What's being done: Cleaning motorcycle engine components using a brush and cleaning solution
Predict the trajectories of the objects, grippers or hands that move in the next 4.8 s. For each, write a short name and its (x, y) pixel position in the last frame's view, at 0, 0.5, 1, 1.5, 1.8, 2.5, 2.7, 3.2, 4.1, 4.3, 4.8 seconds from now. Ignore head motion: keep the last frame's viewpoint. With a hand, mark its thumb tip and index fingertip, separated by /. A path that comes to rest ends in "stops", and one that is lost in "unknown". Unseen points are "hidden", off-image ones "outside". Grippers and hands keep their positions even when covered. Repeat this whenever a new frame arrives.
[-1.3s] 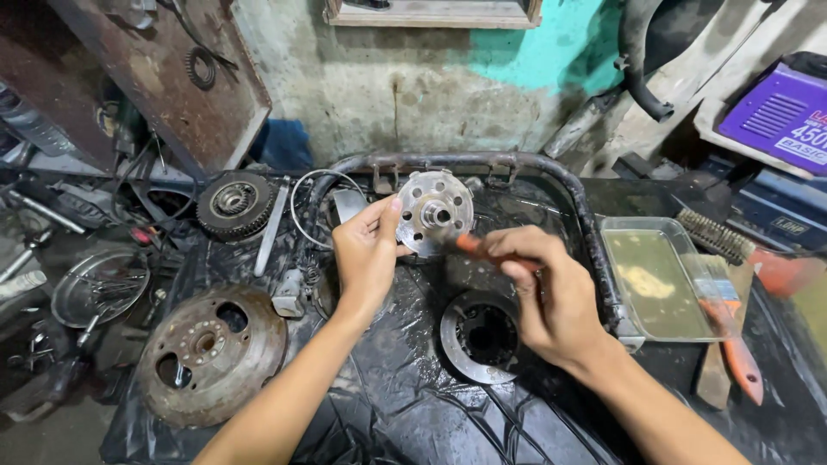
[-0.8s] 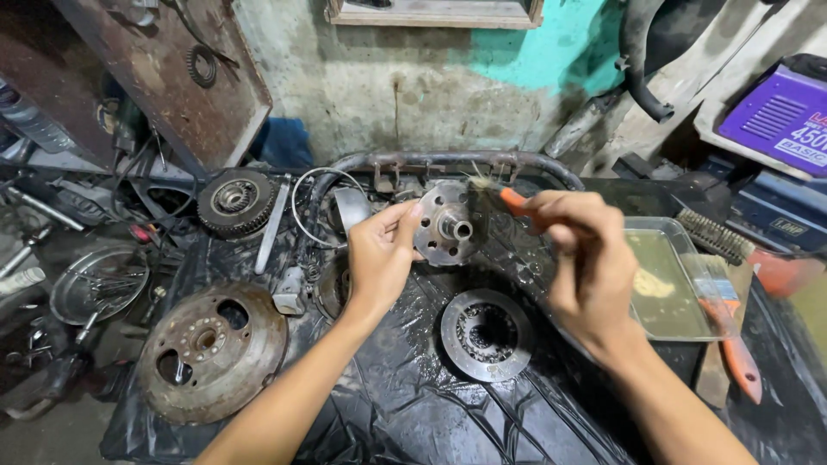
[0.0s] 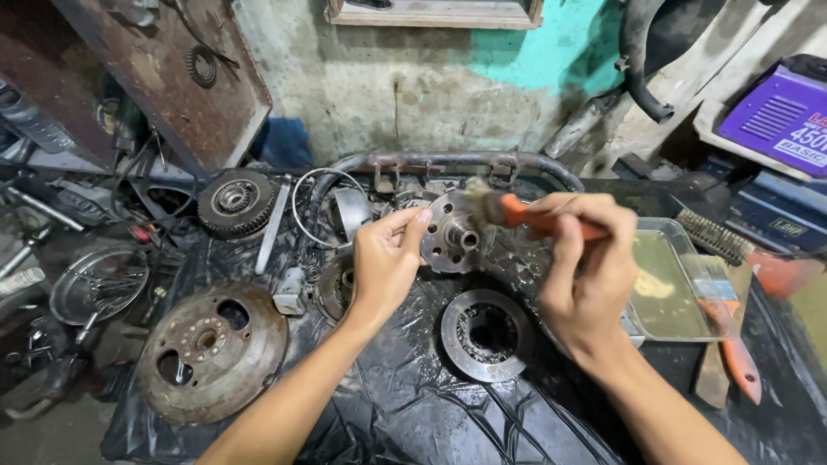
silver perforated clutch plate with shaft: (455, 232) (450, 227) (440, 213) (431, 207) (429, 205) (440, 209) (446, 214) (451, 219) (437, 213) stops
orange-handled paintbrush: (530, 214) (538, 217) (538, 228) (492, 236) (477, 246) (521, 242) (528, 234) (454, 250) (471, 260) (490, 260) (505, 235)
left hand: (426, 214)/(429, 208) (419, 209)/(422, 202) (404, 202)/(408, 194) (392, 197)/(395, 189) (389, 197)/(393, 191) (400, 200)/(405, 192) (407, 203)/(411, 195) (404, 208)/(413, 203) (403, 202)/(407, 195) stops
right hand: (569, 222)/(564, 219) (583, 205)/(582, 200) (587, 202)/(582, 194) (520, 243)/(501, 244) (496, 272)/(483, 273) (567, 229)/(553, 225) (573, 212)/(561, 211) (468, 301)/(454, 303) (509, 312)/(498, 317) (526, 297)/(515, 307) (538, 269)/(520, 275)

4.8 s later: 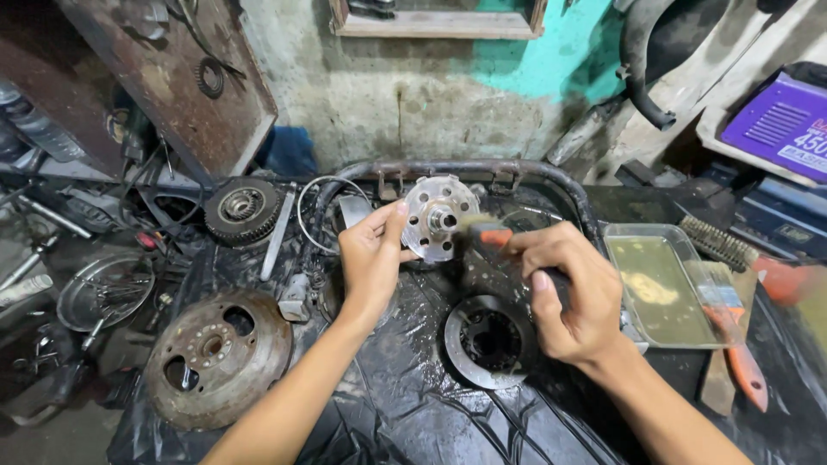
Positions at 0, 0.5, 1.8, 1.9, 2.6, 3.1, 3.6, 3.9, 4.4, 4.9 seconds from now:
orange-handled paintbrush: (507, 240) (515, 248) (461, 274) (488, 266) (514, 238) (472, 229) (495, 219) (470, 271) (536, 227) (443, 273)
right hand: (539, 274)/(522, 280) (566, 230)/(548, 238) (496, 334)/(485, 337) (522, 303)/(510, 311) (545, 227)/(538, 224) (501, 254)/(492, 260) (526, 241)/(511, 248) (504, 283)/(496, 280) (575, 209)/(570, 202) (484, 314)/(454, 321)

